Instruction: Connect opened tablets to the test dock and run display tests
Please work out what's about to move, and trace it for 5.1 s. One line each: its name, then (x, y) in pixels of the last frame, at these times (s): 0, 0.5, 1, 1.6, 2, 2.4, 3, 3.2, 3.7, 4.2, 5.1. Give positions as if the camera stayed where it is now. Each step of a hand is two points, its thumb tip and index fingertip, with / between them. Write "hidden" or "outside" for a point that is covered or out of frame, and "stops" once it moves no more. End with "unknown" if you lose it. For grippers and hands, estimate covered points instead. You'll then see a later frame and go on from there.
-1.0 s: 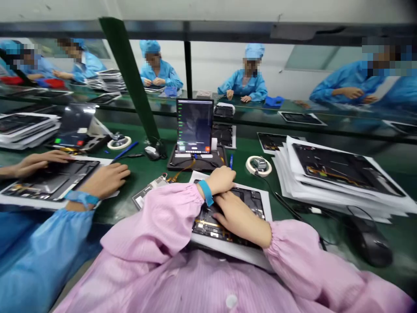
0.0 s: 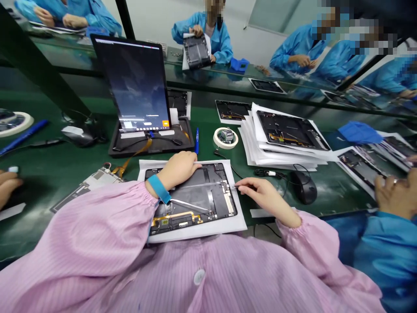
left hand: (201, 166)/(194, 165) (201, 165)/(197, 165) (205, 162)/(197, 168) (207, 162)/(198, 169) (206, 163)/(196, 172) (209, 168)/(197, 172) (210, 171)/(197, 171) (210, 170)/(197, 170) (114, 113)/(113, 102) (129, 119)/(129, 120) (141, 127)/(137, 106)
right hand: (239, 187)/(236, 187) (238, 186)/(234, 186) (238, 187)/(234, 187) (236, 192)/(229, 189) (246, 192)/(238, 186) (240, 191)/(233, 187) (241, 190)/(233, 187) (237, 190)/(231, 188) stops

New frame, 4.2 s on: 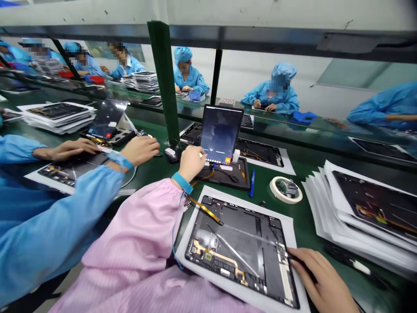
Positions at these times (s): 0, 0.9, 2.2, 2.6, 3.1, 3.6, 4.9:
black USB cable: (296, 259) (296, 257) (301, 263) (317, 250) stops
small black plug adapter: (263, 203) (263, 203) (263, 203) (263, 203) (278, 210) (300, 264) (296, 262)
left hand: (205, 155)/(204, 155) (210, 161)/(212, 147) (264, 220)/(250, 216) (263, 219)/(249, 217) (263, 219)/(248, 216) (262, 219)/(248, 217) (266, 219)/(250, 215)
right hand: (293, 264)/(288, 252) (292, 263)/(287, 250) (300, 265)/(298, 268) (311, 254)/(301, 230) (286, 215)/(276, 202) (307, 264)/(304, 265) unknown

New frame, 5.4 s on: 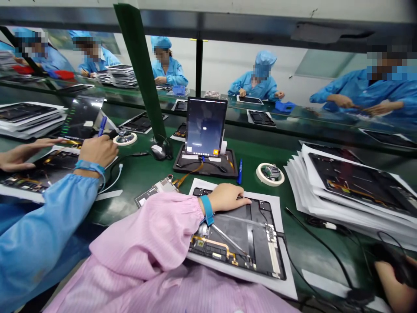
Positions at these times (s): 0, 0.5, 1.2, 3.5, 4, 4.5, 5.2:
black wired mouse: hidden (400, 275) (400, 275) hidden hidden (413, 285) (413, 285)
left hand: (255, 202)/(240, 200) (254, 206)/(237, 203) (254, 205)/(237, 204) (256, 205)/(239, 202) (256, 205)/(238, 202) (255, 205)/(238, 202) (245, 185)/(238, 181)

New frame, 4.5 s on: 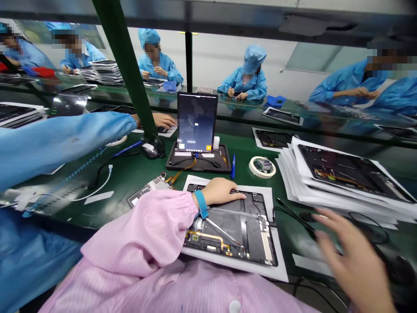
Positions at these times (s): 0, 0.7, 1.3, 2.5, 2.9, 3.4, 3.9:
opened tablet on white sheet: (229, 223) (229, 223) (229, 223) (229, 223) (229, 223) (229, 223) (215, 220)
orange flex cable: hidden hidden (187, 197) (194, 196) (191, 190) (194, 178) (194, 167)
blue pen: (233, 166) (233, 166) (293, 190) (300, 214) (234, 170) stops
left hand: (247, 197)/(232, 196) (238, 179)/(231, 175) (180, 146)/(176, 147) (201, 204)/(202, 207) (206, 197)/(204, 199) (211, 177)/(210, 179) (207, 162)/(207, 163)

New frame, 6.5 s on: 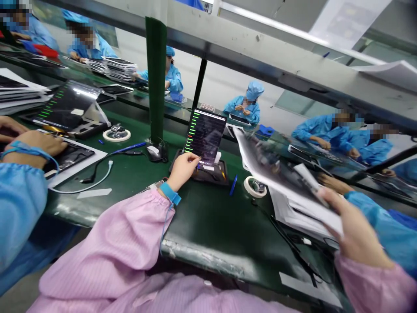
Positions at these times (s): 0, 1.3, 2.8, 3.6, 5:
opened tablet on white sheet: (287, 174) (226, 227) stops
black USB cable: (278, 228) (278, 228) (278, 228) hidden (285, 221)
left hand: (199, 159)/(199, 161) (200, 207)/(201, 210) (205, 161)/(205, 147) (220, 194)/(215, 193) (231, 203)/(226, 203)
right hand: (317, 189)/(313, 191) (204, 210)/(207, 211) (209, 207)/(208, 210) (242, 219)/(239, 212) (280, 225)/(279, 227)

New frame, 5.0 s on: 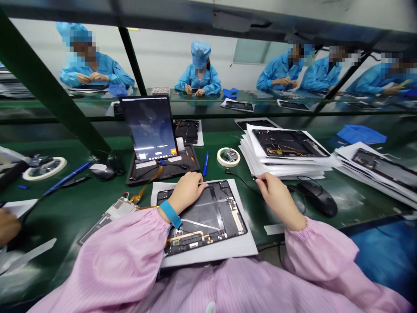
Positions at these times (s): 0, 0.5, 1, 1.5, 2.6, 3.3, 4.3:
black USB cable: (257, 179) (244, 203) (246, 203) (242, 196) (246, 200) (245, 198) (243, 198)
left hand: (206, 183)/(201, 185) (206, 184)/(201, 186) (210, 181)/(201, 187) (210, 178)/(201, 184) (210, 183)/(203, 189) (208, 179)/(203, 181) (168, 155)/(154, 148)
right hand: (257, 182)/(256, 185) (243, 203)/(240, 203) (247, 203)/(242, 203) (242, 201)/(237, 198) (249, 201)/(240, 201) (243, 202)/(239, 200) (242, 203)/(239, 199)

